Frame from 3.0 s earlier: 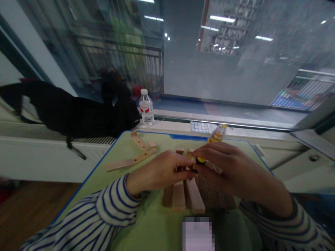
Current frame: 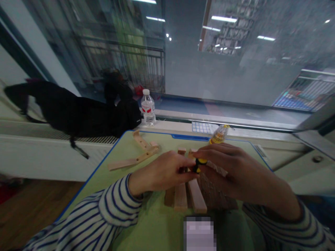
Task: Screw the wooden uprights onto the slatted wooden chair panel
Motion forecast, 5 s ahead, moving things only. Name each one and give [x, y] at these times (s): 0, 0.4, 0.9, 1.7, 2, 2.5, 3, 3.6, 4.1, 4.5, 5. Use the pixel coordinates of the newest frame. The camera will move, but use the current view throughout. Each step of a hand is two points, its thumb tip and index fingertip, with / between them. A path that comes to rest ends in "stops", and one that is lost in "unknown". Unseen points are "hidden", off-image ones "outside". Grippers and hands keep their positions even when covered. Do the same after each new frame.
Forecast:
right hand: [203, 171]/[192, 161] [202, 170]/[192, 159] [201, 171]/[192, 161] [199, 171]/[192, 165] [198, 171]/[193, 164] [197, 173]/[195, 167] [199, 173]/[192, 168] [197, 175]/[192, 169] [199, 173]/[191, 164] [199, 173]/[193, 170] [197, 176]/[193, 170]

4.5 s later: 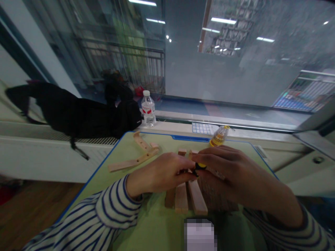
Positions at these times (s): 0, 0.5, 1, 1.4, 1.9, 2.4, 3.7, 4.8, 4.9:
right hand: [200, 174]/[194, 171] [198, 177]/[194, 171] [201, 176]/[192, 167] [202, 177]/[195, 167] [202, 175]/[198, 168] [202, 176]/[195, 169] [204, 175]/[193, 165] [202, 172]/[193, 162] [203, 174]/[192, 162]

